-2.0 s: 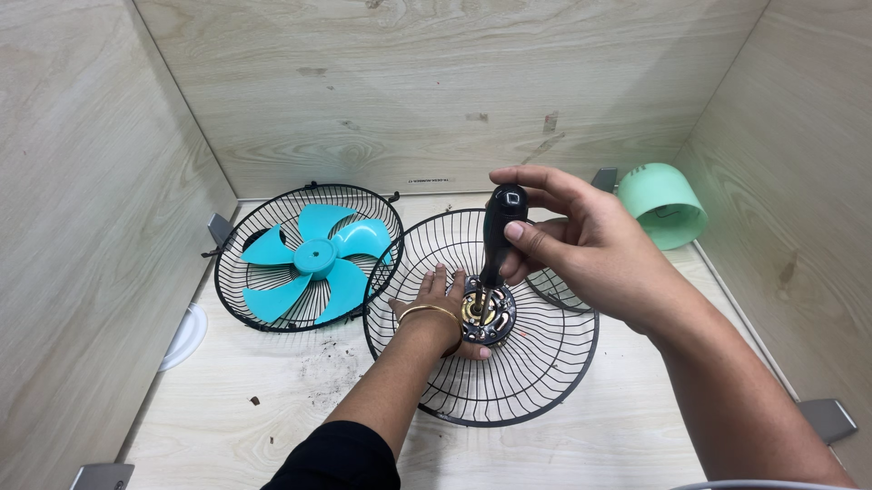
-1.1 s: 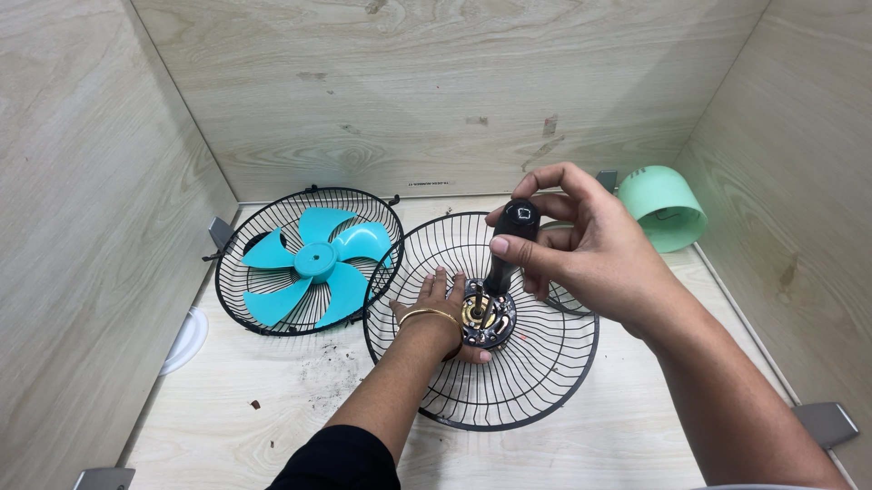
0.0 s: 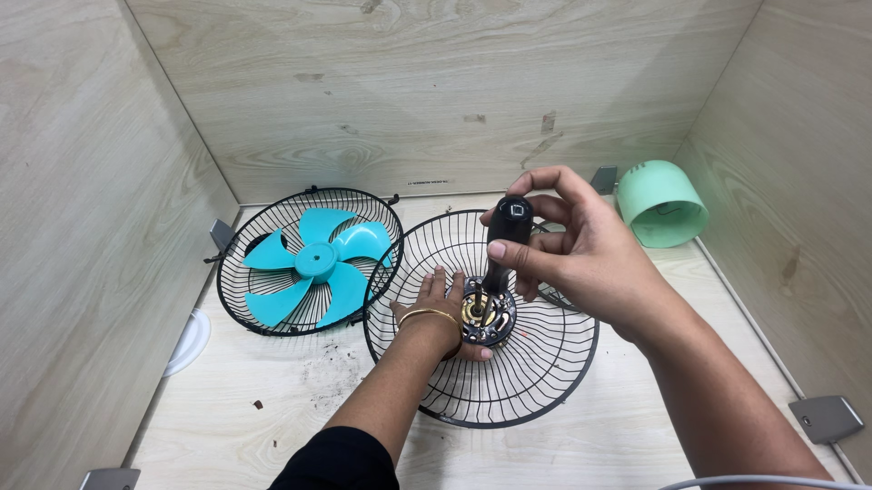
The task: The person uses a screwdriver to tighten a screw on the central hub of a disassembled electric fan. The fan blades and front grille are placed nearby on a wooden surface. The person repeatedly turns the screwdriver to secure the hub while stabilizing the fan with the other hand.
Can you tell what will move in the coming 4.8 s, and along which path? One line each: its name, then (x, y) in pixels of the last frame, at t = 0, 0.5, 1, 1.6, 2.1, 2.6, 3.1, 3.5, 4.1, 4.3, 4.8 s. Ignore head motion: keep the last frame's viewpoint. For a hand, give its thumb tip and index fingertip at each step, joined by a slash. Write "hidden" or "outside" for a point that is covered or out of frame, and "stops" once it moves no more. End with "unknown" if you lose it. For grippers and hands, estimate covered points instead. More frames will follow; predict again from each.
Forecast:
black-handled screwdriver: (503, 252) (505, 242) (497, 238) (486, 241) (491, 239) (494, 240) (495, 246) stops
right hand: (497, 246)/(512, 195) (510, 216)/(511, 180) (499, 211)/(489, 178) (490, 233)/(479, 190) (490, 234)/(479, 183) (484, 230)/(485, 166) (491, 244)/(499, 196) (492, 233)/(496, 201) (494, 221)/(488, 201) (491, 223)/(499, 199) (494, 221)/(501, 189)

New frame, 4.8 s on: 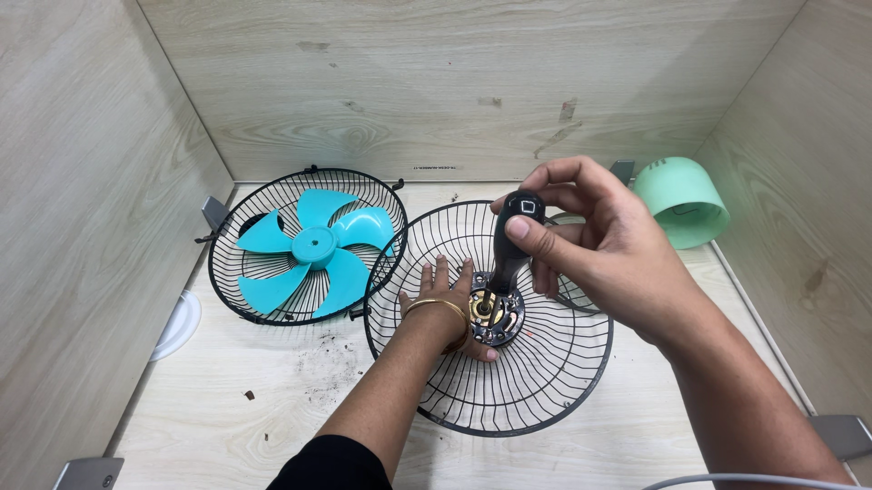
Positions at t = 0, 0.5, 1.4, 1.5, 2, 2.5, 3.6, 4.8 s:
right hand: (514, 219)/(522, 184) (523, 227)/(532, 192) (523, 220)/(511, 170) (520, 224)/(506, 174) (514, 232)/(513, 174) (516, 243)/(523, 179) (510, 236)/(526, 184) (519, 235)/(525, 191)

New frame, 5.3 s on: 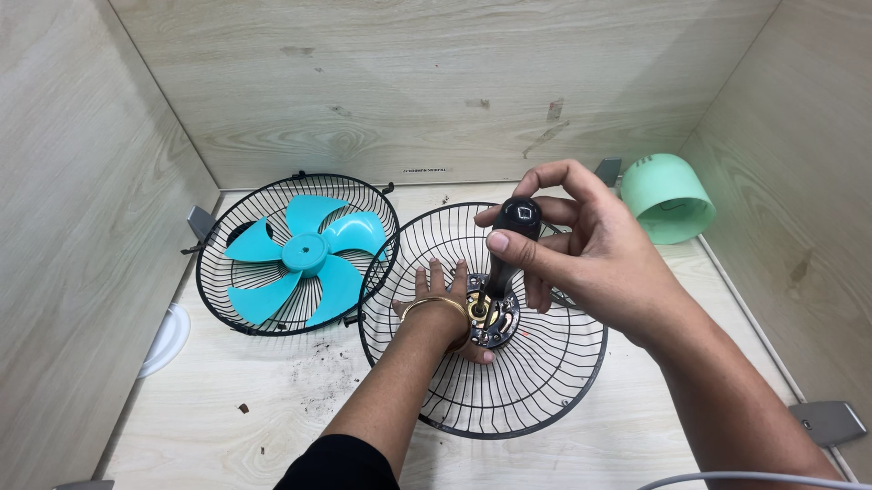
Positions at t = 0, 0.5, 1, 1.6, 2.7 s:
right hand: (497, 234)/(516, 191) (501, 236)/(519, 189) (509, 252)/(506, 185) (514, 243)/(524, 194) (513, 236)/(509, 171)

